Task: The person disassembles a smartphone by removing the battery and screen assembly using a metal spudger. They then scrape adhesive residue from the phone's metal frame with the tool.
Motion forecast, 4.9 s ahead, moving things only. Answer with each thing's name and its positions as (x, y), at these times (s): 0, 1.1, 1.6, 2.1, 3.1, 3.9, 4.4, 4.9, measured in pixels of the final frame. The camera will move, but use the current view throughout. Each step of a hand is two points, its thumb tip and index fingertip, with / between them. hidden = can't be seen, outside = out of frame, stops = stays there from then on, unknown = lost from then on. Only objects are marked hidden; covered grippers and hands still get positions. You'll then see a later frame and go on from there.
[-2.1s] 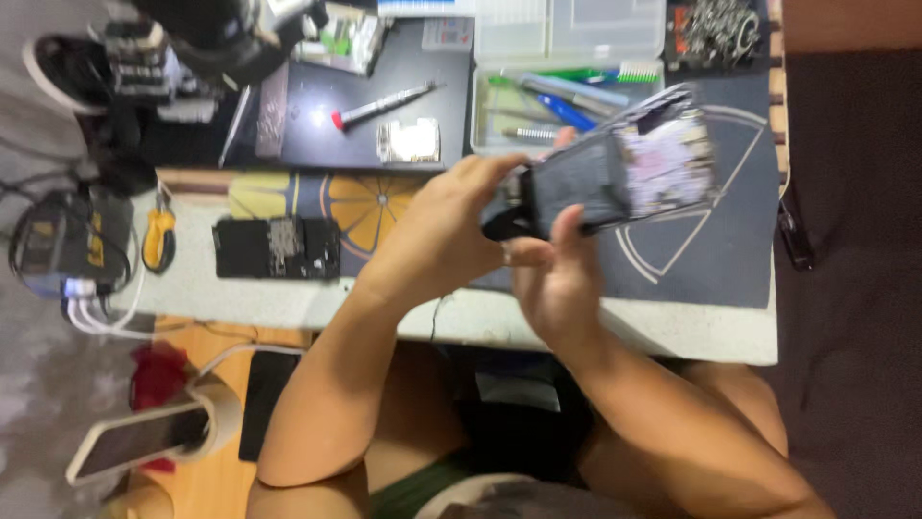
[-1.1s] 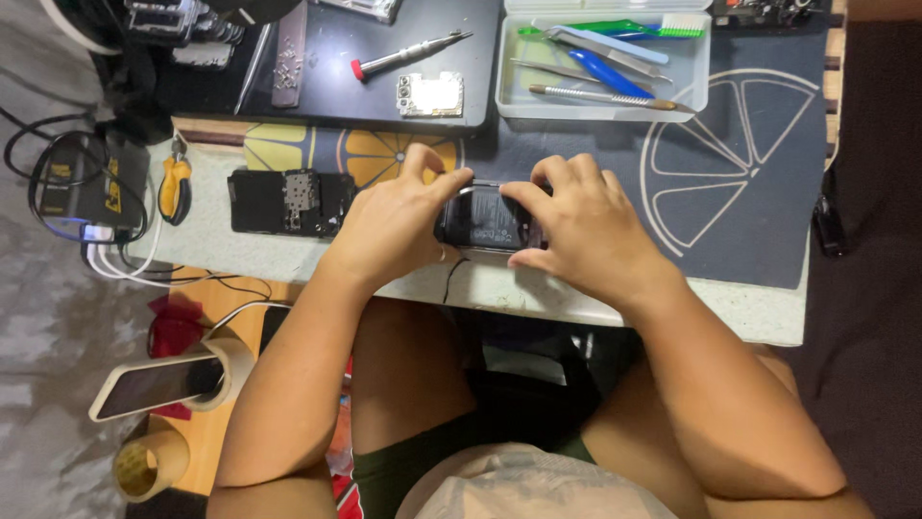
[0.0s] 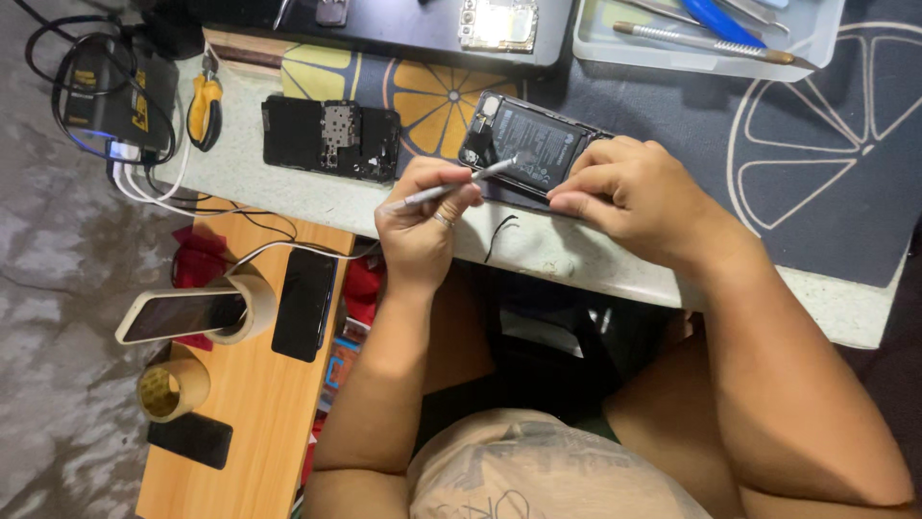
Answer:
metal spudger: (449, 186) (451, 197) (334, 211) (445, 211) (467, 216) (492, 238) (472, 237) (507, 194)
left hand: (474, 189)/(464, 174) (482, 197)/(463, 182) (375, 204)/(365, 181) (475, 206)/(459, 195) (499, 203)/(489, 191) (500, 225)/(513, 207) (493, 222)/(505, 209) (514, 204)/(523, 186)
right hand: (557, 206)/(556, 198) (533, 216)/(534, 167) (662, 113)/(643, 141) (605, 151)/(634, 136) (552, 220)/(580, 123) stops

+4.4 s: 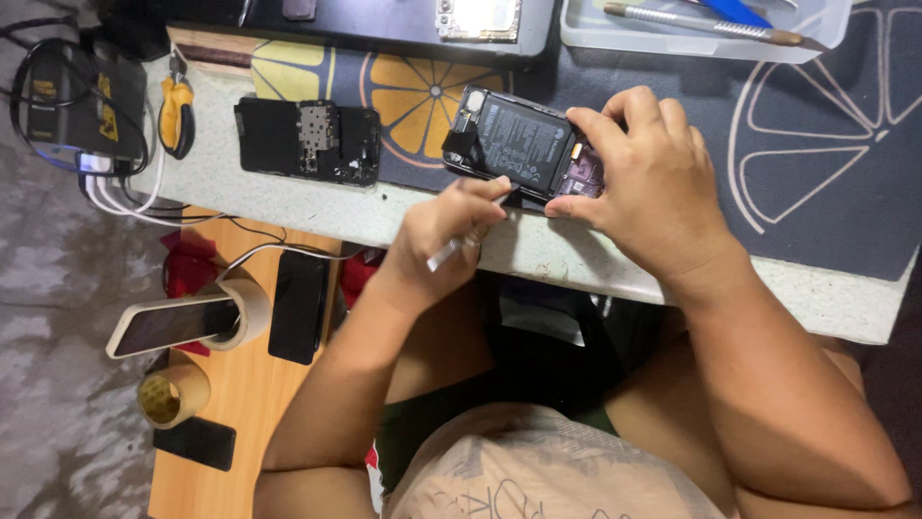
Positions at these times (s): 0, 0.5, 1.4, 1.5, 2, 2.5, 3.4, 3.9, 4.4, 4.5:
metal spudger: (464, 238) (498, 192) (493, 257) (493, 256) (421, 171) (417, 178) (451, 145) (446, 236) (419, 200) (418, 183)
left hand: (486, 220)/(497, 208) (508, 200)/(515, 183) (512, 228)/(513, 220) (507, 226)/(513, 217) (452, 159)/(443, 152) (452, 172)/(445, 167) (448, 169)/(460, 147) (455, 207)/(457, 200) (427, 190)/(435, 187) (436, 180)/(439, 175)
right hand: (552, 215)/(575, 113) (552, 214)/(575, 110) (559, 222)/(572, 112) (553, 217)/(573, 111) (548, 192)/(572, 116) (553, 187)/(541, 130) (554, 191)/(555, 114) (555, 192)/(554, 115) (537, 202)/(556, 109) (538, 202)/(557, 109)

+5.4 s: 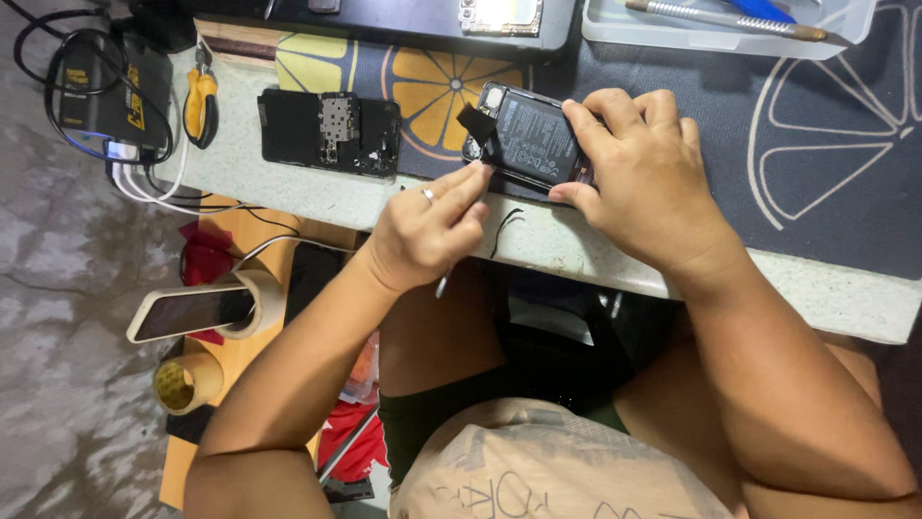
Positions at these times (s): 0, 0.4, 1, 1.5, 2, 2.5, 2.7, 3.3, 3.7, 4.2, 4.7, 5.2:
opened smartphone frame with screen: (545, 144) (544, 145) (543, 152) (547, 146) (543, 145) (545, 150) (546, 146) (552, 143) (554, 139) (549, 135) (548, 145) (547, 169)
metal spudger: (462, 238) (474, 244) (478, 225) (456, 226) (472, 203) (472, 188) (489, 184) (496, 181) (501, 178) (498, 190) (497, 186) (499, 180)
left hand: (483, 205)/(469, 211) (489, 212)/(471, 228) (462, 230)/(500, 208) (467, 219)/(473, 186) (470, 218)/(471, 191) (460, 211)/(465, 189) (465, 206)/(466, 206) (459, 186)/(460, 184) (477, 195)/(487, 184) (490, 208)/(494, 185) (495, 201)/(496, 175) (500, 191)/(499, 180)
right hand: (554, 200)/(568, 111) (557, 199)/(569, 112) (551, 201)/(568, 109) (554, 200)/(569, 111) (552, 201)/(567, 110) (552, 199)/(567, 109) (550, 199)/(567, 109) (550, 198)/(570, 107) (552, 196)/(570, 105) (554, 195)/(566, 106) (555, 198)/(565, 109) (568, 164)/(571, 107)

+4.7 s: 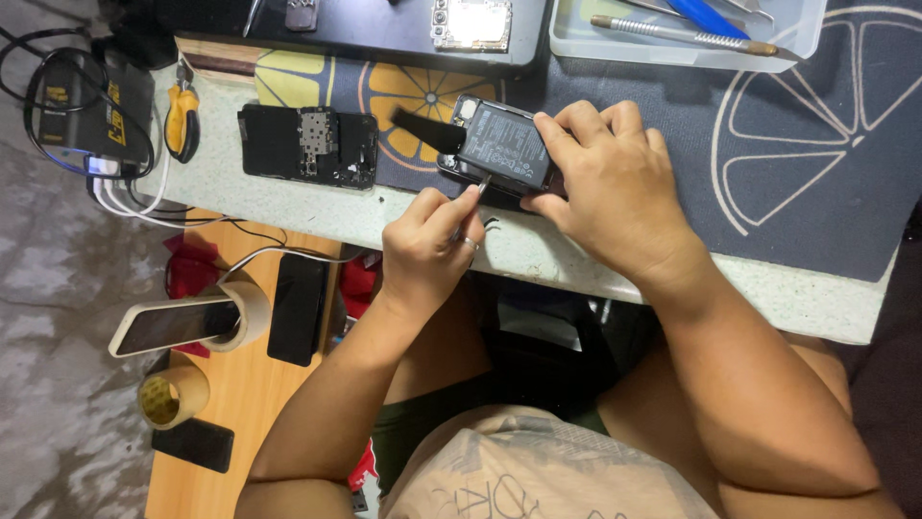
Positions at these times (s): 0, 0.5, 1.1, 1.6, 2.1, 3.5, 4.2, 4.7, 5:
opened smartphone frame with screen: (519, 159) (517, 183) (545, 173) stops
black phone battery: (507, 146) (512, 139) (576, 73) (629, 74) (585, 122) (563, 120) (571, 143) (583, 138) (594, 129)
metal spudger: (475, 198) (478, 191) (486, 193) (490, 189) (494, 145) (476, 141) (490, 148) (492, 146) (501, 155)
left hand: (474, 212)/(473, 187) (479, 202)/(477, 192) (482, 205)/(481, 185) (485, 201)/(481, 185) (528, 156)/(523, 145) (522, 149)/(503, 156) (532, 160)/(517, 163) (535, 162)/(513, 168) (545, 181)/(531, 158)
right hand: (532, 208)/(539, 123) (544, 175)/(544, 120) (602, 94)/(625, 81) (684, 51)/(673, 49) (630, 80)/(622, 73) (598, 128)/(631, 43) (633, 103)/(646, 104) (644, 90)/(654, 89) (657, 67)/(669, 80)

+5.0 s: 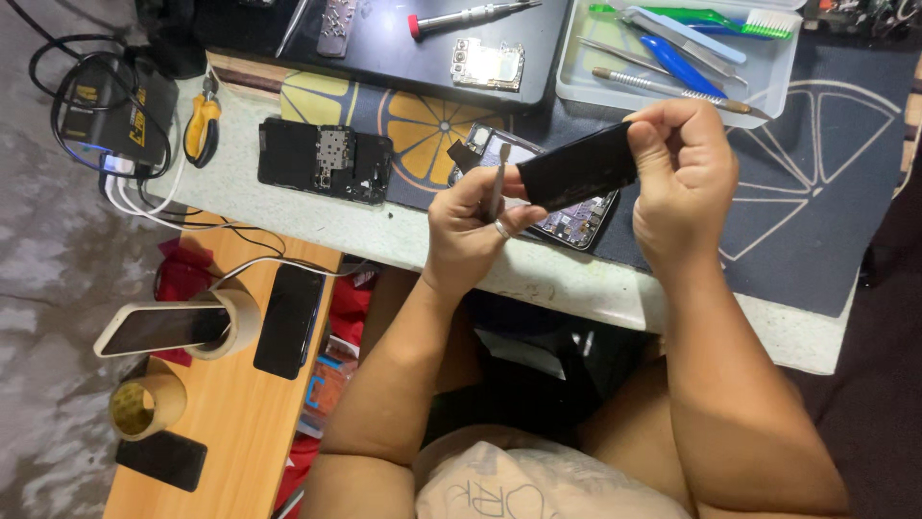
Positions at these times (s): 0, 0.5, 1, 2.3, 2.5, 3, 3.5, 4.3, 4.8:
opened smartphone frame with screen: (545, 202) (545, 202) (545, 202) (545, 202) (545, 202) (545, 202) (529, 186) (528, 199) (527, 198)
black phone battery: (578, 167) (559, 163) (554, 177) (403, 19) (405, 15) (399, 36) stops
metal spudger: (497, 185) (478, 185) (469, 212) (422, 82) (419, 75) (359, 114) (399, 183) (473, 218) (476, 215)
left hand: (534, 210)/(522, 189) (516, 201)/(498, 187) (508, 210)/(493, 201) (397, 62)/(399, 59) (392, 70)/(401, 46) (396, 97)/(380, 89) (449, 182)/(430, 165) (530, 235)/(522, 222) (529, 239)/(523, 223)
right hand: (630, 121)/(638, 133) (610, 140)/(613, 132) (609, 146)/(604, 127) (595, 147)/(583, 131) (593, 147)/(581, 132) (596, 148)/(593, 136) (561, 242)/(565, 160) (554, 203)/(588, 204) (547, 204)/(584, 210)

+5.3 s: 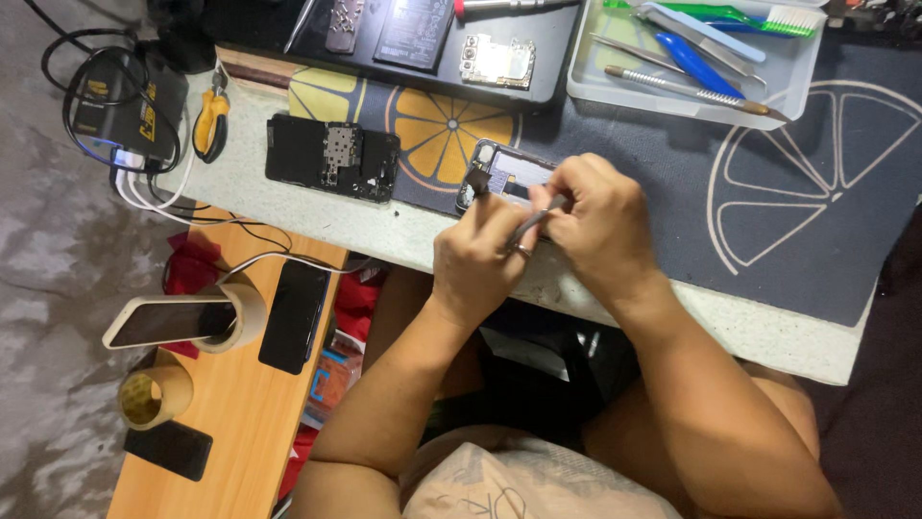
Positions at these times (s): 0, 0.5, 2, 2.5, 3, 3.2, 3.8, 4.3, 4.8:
opened smartphone frame with screen: (521, 187) (521, 197) (550, 180) (571, 184) (599, 169) (641, 115) (660, 133) (649, 118) (635, 114)
metal spudger: (478, 213) (477, 205) (401, 210) (438, 187) (510, 167) (526, 122) (494, 151) (468, 175) (490, 50)
left hand: (532, 221)/(526, 209) (502, 190)/(493, 180) (432, 191)/(436, 173) (402, 144)/(479, 150) (513, 197)/(547, 181) (553, 168)/(571, 139) (608, 201)/(593, 164) (454, 141)/(516, 156) (438, 45)/(499, 39)
right hand: (534, 187)/(554, 192) (519, 188)/(514, 187) (585, 174)/(578, 139) (625, 177)/(617, 143) (663, 132)/(683, 124) (674, 118)/(815, 69) (643, 149)/(677, 78) (689, 113)/(641, 69) (692, 105)/(611, 78)

